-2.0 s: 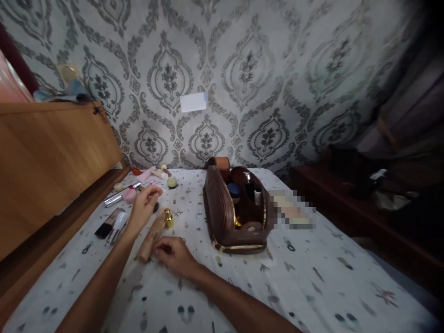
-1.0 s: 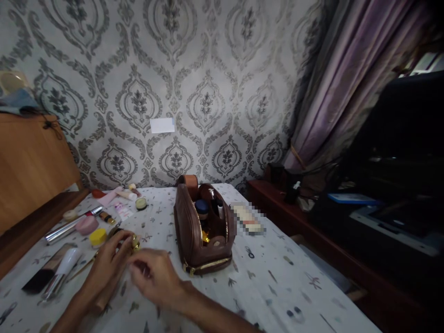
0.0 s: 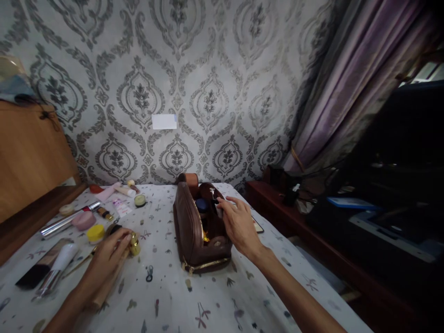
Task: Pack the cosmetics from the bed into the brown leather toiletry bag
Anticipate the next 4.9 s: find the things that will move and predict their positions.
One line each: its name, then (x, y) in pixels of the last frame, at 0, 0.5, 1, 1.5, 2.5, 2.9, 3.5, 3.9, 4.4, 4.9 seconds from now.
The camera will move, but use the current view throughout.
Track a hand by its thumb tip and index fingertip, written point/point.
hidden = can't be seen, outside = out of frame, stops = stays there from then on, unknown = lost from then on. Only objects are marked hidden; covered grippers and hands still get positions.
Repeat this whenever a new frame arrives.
thin gold applicator wand: (82, 262) (82, 262) (82, 262) (82, 262) (99, 242) (105, 235) (133, 243) (139, 224) (155, 210) (173, 202)
left hand: (132, 235)/(134, 236) (131, 235)/(135, 237) (126, 233)/(132, 237) (131, 238)/(136, 232) (102, 248)/(100, 244) (100, 225)/(107, 220) (129, 239)/(133, 232) (133, 222)/(133, 217) (148, 203)/(148, 205) (167, 195)/(167, 195)
right hand: (226, 211)/(215, 204) (225, 209)/(215, 197) (211, 225)/(203, 218) (143, 263)/(138, 249) (144, 265)/(138, 258) (138, 262)/(134, 263) (144, 252)/(142, 262) (163, 235)/(155, 258) (160, 236)/(151, 256) (161, 237)/(151, 256)

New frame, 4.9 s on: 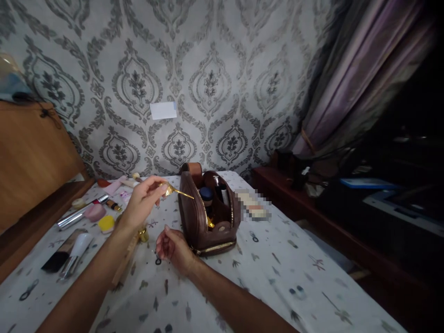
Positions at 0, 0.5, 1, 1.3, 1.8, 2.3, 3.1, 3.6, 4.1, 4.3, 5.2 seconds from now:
thin gold applicator wand: (175, 191) (210, 187) (222, 187) (221, 189) hidden hidden (222, 199) stops
left hand: (169, 185)/(169, 184) (209, 184)/(210, 182) (225, 189)/(221, 187) (225, 190)/(221, 187) (226, 197)/(224, 200) (227, 198)/(224, 197) (215, 196)/(221, 200) (213, 192)/(224, 191) (161, 217)/(175, 213) (141, 221)/(148, 216) (142, 231)/(145, 225)

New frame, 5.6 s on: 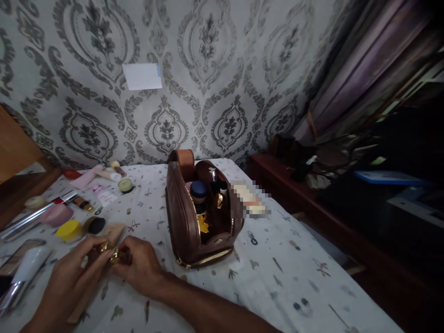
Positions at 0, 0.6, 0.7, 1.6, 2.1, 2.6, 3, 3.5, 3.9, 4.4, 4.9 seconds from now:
small gold bottle: (112, 253) (112, 253) (112, 253) (109, 254) (111, 253) (108, 257) (111, 252) (105, 257) (108, 269) (105, 277) (202, 192)
left hand: (111, 253)/(109, 244) (105, 254)/(109, 239) (104, 253)/(107, 239) (103, 244)/(102, 246) (95, 243)/(105, 237) (102, 246)/(101, 241) (97, 245)/(100, 236) (94, 246)/(100, 235) unknown
right hand: (110, 269)/(112, 257) (111, 270)/(108, 258) (110, 272)/(110, 261) (106, 267)/(111, 260) (105, 268)/(112, 259) (103, 272)/(110, 262) (103, 266)/(109, 252) (102, 270)/(105, 264) (102, 273)/(103, 267) (90, 289)/(105, 274) (195, 196)/(204, 191)

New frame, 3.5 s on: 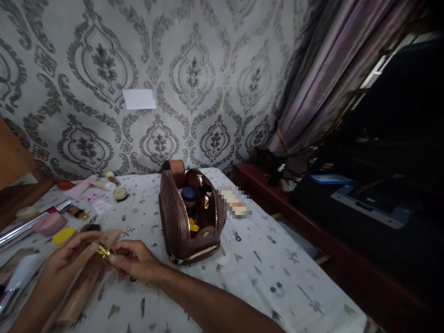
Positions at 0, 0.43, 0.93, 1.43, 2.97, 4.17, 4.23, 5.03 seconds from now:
small gold bottle: (107, 253) (109, 263) (109, 265) (190, 188) hidden hidden hidden hidden
right hand: (107, 260)/(106, 261) (106, 263)/(103, 264) (99, 271)/(109, 264) (185, 189)/(191, 187) (208, 216)/(204, 224) (206, 217)/(202, 222) (206, 216)/(202, 219) (201, 209)/(200, 212)

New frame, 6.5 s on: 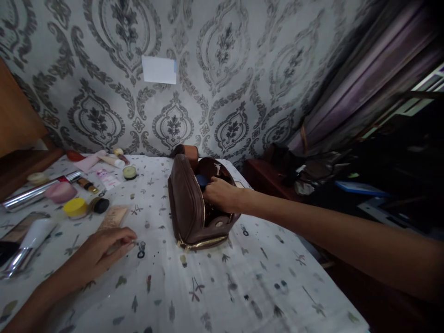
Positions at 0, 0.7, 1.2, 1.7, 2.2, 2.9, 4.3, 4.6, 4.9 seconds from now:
white tube with silver cap: (29, 245) (29, 245) (29, 245) (29, 245) (29, 245) hidden (69, 227) (91, 225) (97, 222)
left hand: (133, 241)/(135, 242) (133, 241)/(135, 240) (126, 229)/(129, 238) (105, 215)/(114, 216) (102, 215)/(109, 216) (59, 212)/(64, 203) (68, 212)/(75, 203) (84, 215)/(85, 209) (88, 220)/(83, 207)
right hand: (213, 200)/(211, 202) (177, 206)/(191, 215) (98, 262)/(120, 268) (98, 252)/(101, 260) (99, 254)/(96, 258) (108, 254)/(98, 255) (95, 252)/(93, 255) (87, 259)/(90, 248) (96, 241)/(103, 242)

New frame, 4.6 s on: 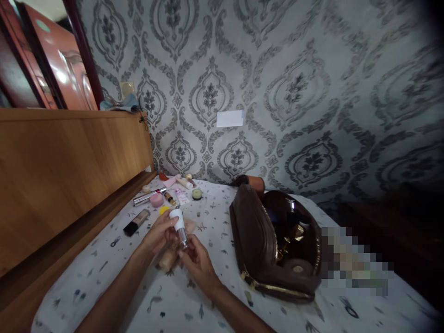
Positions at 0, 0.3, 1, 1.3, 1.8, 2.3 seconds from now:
white tube with silver cap: (179, 227) (183, 226) (192, 227) (195, 228) (195, 231) (199, 235)
left hand: (181, 218)/(177, 215) (183, 221)/(177, 213) (186, 224)/(182, 217) (191, 231)/(188, 217) (190, 235)/(190, 224) (185, 247)/(192, 228)
right hand: (179, 249)/(178, 243) (187, 238)/(186, 243) (212, 228)/(197, 235) (209, 227)/(200, 236) (201, 227)/(201, 234) (205, 226)/(206, 234)

